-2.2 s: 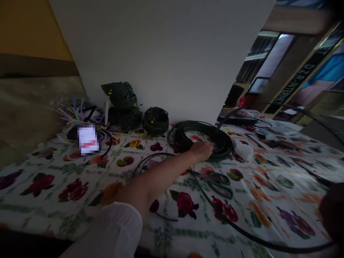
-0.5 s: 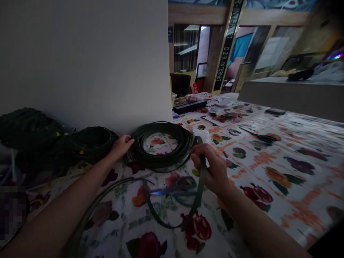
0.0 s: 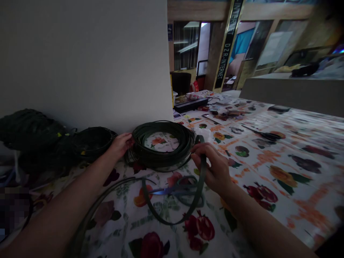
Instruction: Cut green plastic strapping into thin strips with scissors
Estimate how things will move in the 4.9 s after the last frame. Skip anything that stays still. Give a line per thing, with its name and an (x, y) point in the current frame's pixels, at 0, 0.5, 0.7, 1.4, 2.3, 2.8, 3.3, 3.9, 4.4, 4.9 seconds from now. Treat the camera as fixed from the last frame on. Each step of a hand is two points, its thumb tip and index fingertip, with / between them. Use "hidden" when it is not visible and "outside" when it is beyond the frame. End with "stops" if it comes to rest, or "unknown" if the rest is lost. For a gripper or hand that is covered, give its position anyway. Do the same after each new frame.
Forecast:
coil of green plastic strapping: (162, 145) (161, 144) (161, 145) (158, 146) (157, 147) (151, 151) (145, 156) (115, 169) (96, 181) (87, 187)
cut green plastic strip: (90, 208) (90, 208) (90, 208) (90, 208) (90, 208) (78, 224) (70, 235) (68, 205) (68, 214) hidden
left hand: (132, 133)/(134, 133) (131, 134)/(132, 135) (129, 145)/(132, 142) (122, 164)/(127, 165) (115, 167)/(118, 160) (100, 198)/(97, 199) (82, 216)/(79, 220) (69, 208)/(71, 205) (80, 212)/(85, 197) unknown

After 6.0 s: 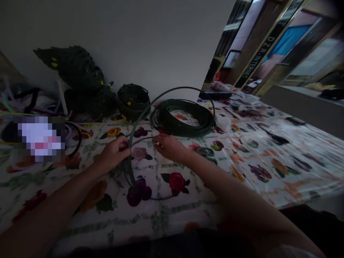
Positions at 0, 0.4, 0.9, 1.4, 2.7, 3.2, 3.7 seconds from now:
cut green plastic strip: (125, 168) (126, 161) (137, 139) (136, 132) (139, 133) (142, 130) (139, 128)
left hand: (132, 148)/(128, 147) (127, 142)/(125, 140) (125, 139)/(123, 141) (130, 145)/(127, 144) (120, 133)/(125, 144) (131, 141)/(128, 152) unknown
right hand: (156, 146)/(153, 146) (137, 154)/(132, 148) (149, 135)/(144, 134) (157, 121)/(157, 125) (135, 134)/(137, 138) (138, 135)/(137, 138) (137, 132)/(138, 135)

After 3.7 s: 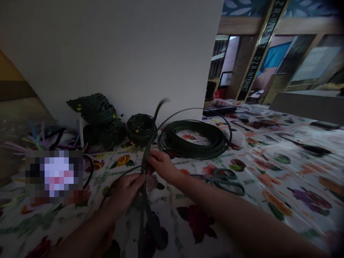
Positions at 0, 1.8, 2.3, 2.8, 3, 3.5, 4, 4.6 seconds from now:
cut green plastic strip: (147, 154) (156, 140) (171, 127) (164, 116) (161, 118) (177, 117) (184, 118) (184, 113)
right hand: (145, 158)/(147, 162) (145, 155)/(149, 155) (153, 145)/(158, 147) (144, 161)/(146, 159) (145, 157)/(149, 156) (146, 155)/(155, 155) (152, 149)/(159, 151) (151, 149)/(157, 151)

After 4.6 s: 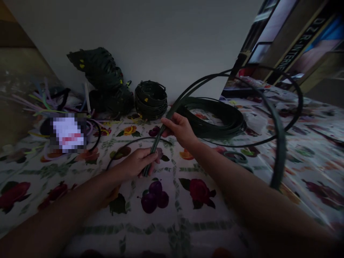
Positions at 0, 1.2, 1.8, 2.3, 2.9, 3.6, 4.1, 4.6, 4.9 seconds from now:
coil of green plastic strapping: (212, 118) (211, 119) (215, 115) (226, 114) (226, 113) (227, 114) (222, 116) (218, 116) (219, 118)
cut green plastic strip: (133, 141) (133, 141) (133, 141) (133, 141) (133, 141) (133, 141) (122, 146) (115, 130) (162, 131)
cut green plastic strip: (210, 77) (204, 77) (174, 93) (149, 124) (145, 131) (139, 133) (158, 118) (159, 115) (160, 99)
left hand: (161, 153)/(159, 164) (161, 155)/(158, 165) (155, 150)/(148, 160) (152, 119)/(148, 131) (160, 102)/(158, 111) (161, 87)/(162, 93) (135, 132)/(132, 133) (119, 122)/(115, 125) (158, 129)/(151, 129)
right hand: (161, 119)/(166, 123) (160, 119)/(167, 124) (155, 125)/(160, 130) (140, 144)/(144, 145) (140, 152)/(145, 153) (135, 166)/(141, 161) (148, 136)/(156, 139) (149, 135)/(156, 139) (148, 133)/(152, 137)

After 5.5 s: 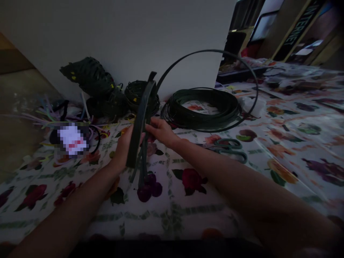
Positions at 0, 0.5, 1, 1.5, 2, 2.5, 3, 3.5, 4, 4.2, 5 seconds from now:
cut green plastic strip: (144, 130) (140, 133) (138, 127) (139, 129) (137, 126) (142, 125) (146, 113) (144, 117) stops
cut green plastic strip: (148, 93) (147, 88) (156, 94) (156, 98) (149, 99) (160, 96) (160, 84) (172, 86) (169, 87) (160, 86) (159, 82)
left hand: (144, 135)/(141, 135) (144, 136)/(141, 137) (145, 139)/(140, 141) (143, 138)/(140, 139) (142, 138)/(140, 139) (144, 137)/(143, 139) (152, 140)/(149, 151) (152, 140)/(149, 153) (152, 140)/(150, 152) stops
right hand: (142, 126)/(147, 130) (141, 127)/(147, 132) (140, 130)/(149, 133) (140, 128)/(146, 132) (140, 128)/(146, 132) (141, 128)/(147, 130) (144, 120)/(151, 123) (142, 121)/(149, 124) (142, 122)/(150, 126) (143, 122)/(150, 126) (143, 123)/(152, 132)

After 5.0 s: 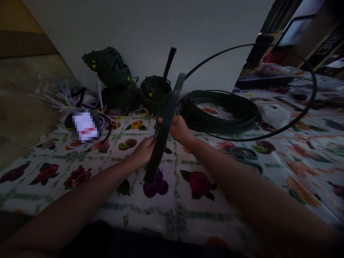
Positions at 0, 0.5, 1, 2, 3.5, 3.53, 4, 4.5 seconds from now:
coil of green plastic strapping: (220, 112) (221, 112) (226, 108) (228, 106) (217, 107) (217, 107) (213, 108) (206, 110)
cut green plastic strip: (162, 113) (165, 114) (173, 107) (165, 117) (144, 139) (144, 139) (140, 141) (122, 152)
cut green plastic strip: (181, 79) (187, 91) (193, 75) (164, 132) (138, 158) (138, 158) (134, 161) (116, 173)
green-handled scissors: (240, 156) (240, 156) (240, 156) (240, 156) (240, 156) (240, 156) (235, 155) (228, 160)
left hand: (163, 138)/(159, 147) (164, 138)/(159, 150) (166, 139)/(163, 152) (156, 119)/(158, 116) (155, 115)/(155, 124) (155, 115)/(155, 124) (154, 112)/(154, 122) (136, 117)/(138, 126)
right hand: (157, 119)/(164, 129) (154, 122)/(160, 127) (164, 109)/(163, 113) (159, 114)/(161, 120) (167, 129)/(169, 137) (173, 128)/(174, 135) (246, 162)/(233, 156) (227, 166)/(225, 161)

